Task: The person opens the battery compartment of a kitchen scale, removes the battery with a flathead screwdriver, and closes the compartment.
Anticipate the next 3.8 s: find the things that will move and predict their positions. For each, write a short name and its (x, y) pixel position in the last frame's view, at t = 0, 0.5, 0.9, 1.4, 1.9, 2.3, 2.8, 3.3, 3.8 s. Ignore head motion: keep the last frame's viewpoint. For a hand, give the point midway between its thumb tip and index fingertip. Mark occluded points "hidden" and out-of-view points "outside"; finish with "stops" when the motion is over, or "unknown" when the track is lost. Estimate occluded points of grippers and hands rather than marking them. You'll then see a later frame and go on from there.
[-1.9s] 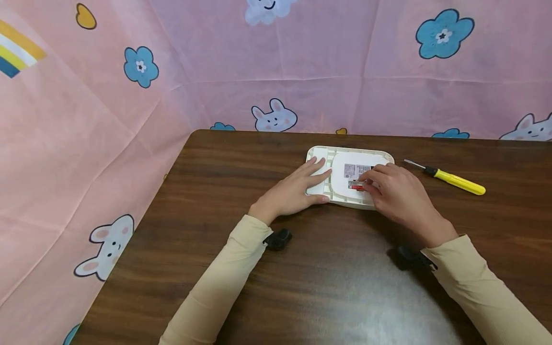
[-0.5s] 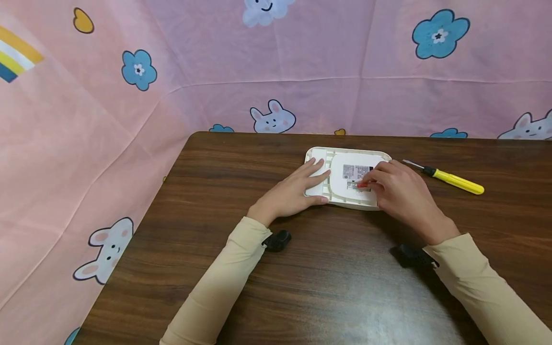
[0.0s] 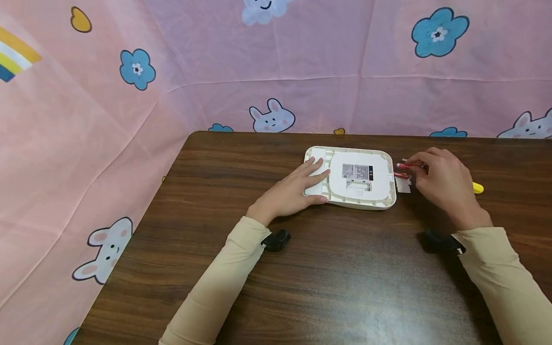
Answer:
right hand: (400, 167) (402, 170) (401, 171) (404, 169) (403, 174) (399, 180) (399, 181) (401, 176) (398, 173)

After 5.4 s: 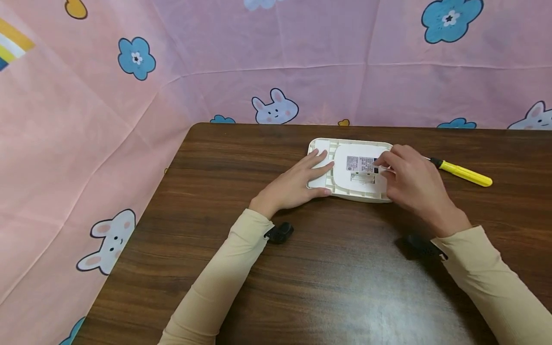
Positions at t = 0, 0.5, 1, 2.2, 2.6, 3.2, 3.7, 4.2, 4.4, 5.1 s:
white battery compartment cover: (368, 168) (360, 176) (359, 176) (360, 177) (360, 177) (360, 177) (361, 177) (361, 177) (360, 177) (364, 173)
right hand: (375, 169) (358, 179) (356, 179) (354, 183) (351, 185) (350, 185) (350, 186) (350, 186) (350, 186) (381, 163)

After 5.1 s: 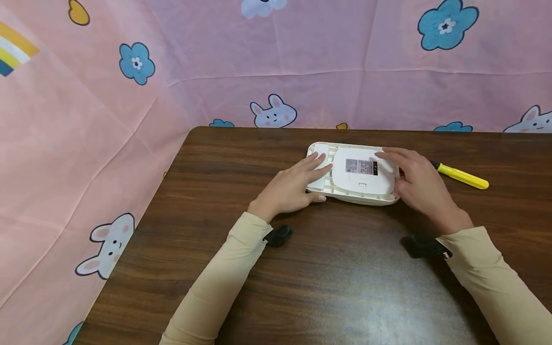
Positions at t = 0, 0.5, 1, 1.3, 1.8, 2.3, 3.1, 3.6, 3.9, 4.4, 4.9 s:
white kitchen scale: (354, 173) (355, 169) (355, 164) (356, 161) (354, 159) (354, 162) (345, 173) (346, 177) stops
left hand: (320, 180) (319, 172) (313, 156) (305, 146) (300, 140) (297, 135) (296, 151) (299, 156) (299, 157) (305, 161) (307, 170)
right hand: (379, 166) (381, 166) (379, 171) (377, 175) (375, 177) (373, 178) (378, 185) (390, 178) (379, 181) (362, 184) (362, 183)

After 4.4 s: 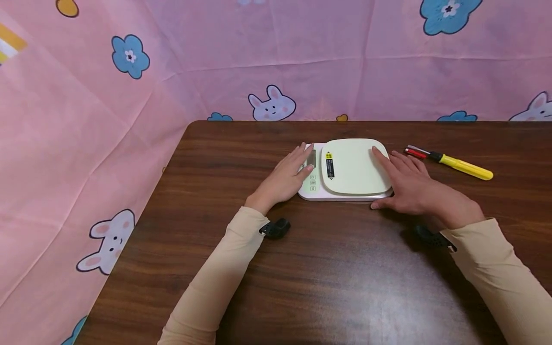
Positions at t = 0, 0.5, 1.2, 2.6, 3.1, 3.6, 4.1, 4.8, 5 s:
right hand: (362, 177) (362, 176) (363, 174) (369, 166) (373, 167) (360, 178) (360, 179) (354, 169) (350, 167)

